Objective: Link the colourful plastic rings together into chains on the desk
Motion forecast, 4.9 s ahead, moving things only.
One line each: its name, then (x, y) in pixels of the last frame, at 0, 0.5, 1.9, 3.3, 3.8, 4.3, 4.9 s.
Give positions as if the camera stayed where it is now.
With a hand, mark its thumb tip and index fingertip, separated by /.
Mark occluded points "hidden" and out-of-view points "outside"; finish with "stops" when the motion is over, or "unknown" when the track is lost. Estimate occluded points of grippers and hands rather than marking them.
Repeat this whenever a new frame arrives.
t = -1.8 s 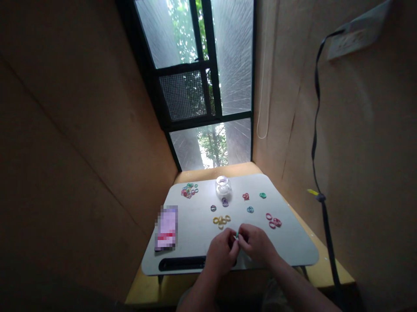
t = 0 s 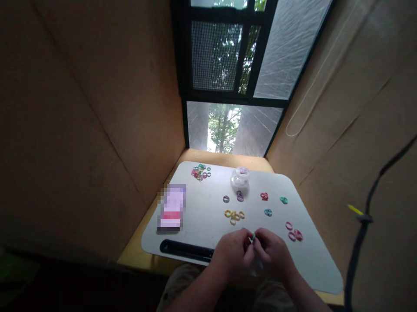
left hand: (251, 246)/(254, 240) (251, 245)/(252, 242) (250, 247)/(250, 250) (248, 245)/(248, 245) (250, 243)/(250, 244) (249, 245)/(249, 245) (251, 246)/(253, 243)

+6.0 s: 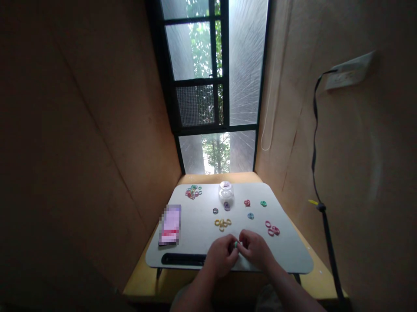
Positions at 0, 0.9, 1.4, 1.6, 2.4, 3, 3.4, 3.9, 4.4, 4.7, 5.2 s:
left hand: (236, 249)/(238, 248) (236, 246)/(236, 248) (237, 245)/(237, 248) (238, 244)/(238, 248) (238, 240)/(238, 246) (235, 240)/(236, 240) (235, 241)/(237, 238) (234, 241)/(237, 241) (233, 241)/(235, 242) (233, 243)/(235, 244) (235, 245)/(235, 246)

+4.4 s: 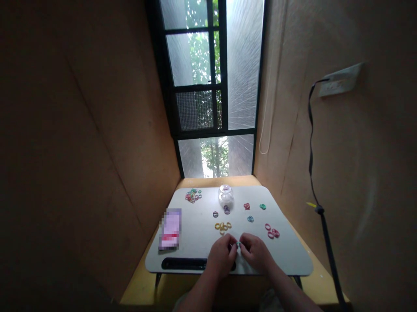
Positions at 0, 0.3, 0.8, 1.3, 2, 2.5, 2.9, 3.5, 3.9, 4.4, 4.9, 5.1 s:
small green linked rings: (238, 245) (239, 244) (239, 247) (239, 245) (239, 242) (239, 245) (240, 247) (240, 248) (240, 245) (247, 261) (242, 248) (241, 246)
left hand: (234, 245)/(235, 246) (234, 246)/(236, 247) (235, 248)/(236, 250) (236, 250)/(237, 251) (236, 247)/(237, 249) (236, 251)/(236, 253) (236, 252)/(236, 255) (237, 254)/(237, 257) (239, 251)/(239, 254) (243, 262)/(242, 269) (238, 252)/(240, 255) (236, 247)/(237, 249)

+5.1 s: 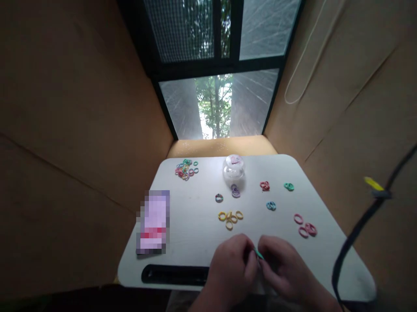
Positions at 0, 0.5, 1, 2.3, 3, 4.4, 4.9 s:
small green linked rings: (259, 254) (256, 247) (254, 244) (254, 247) stops
left hand: (251, 255)/(253, 257) (250, 250)/(250, 252) (250, 249)/(249, 250) (249, 254)/(256, 247) (251, 258)/(254, 254) (250, 253)/(248, 256) (249, 253)/(248, 257)
right hand: (260, 260)/(266, 264) (260, 251)/(261, 252) (256, 244)/(257, 248) (258, 248)/(261, 252) (259, 252)/(261, 255) stops

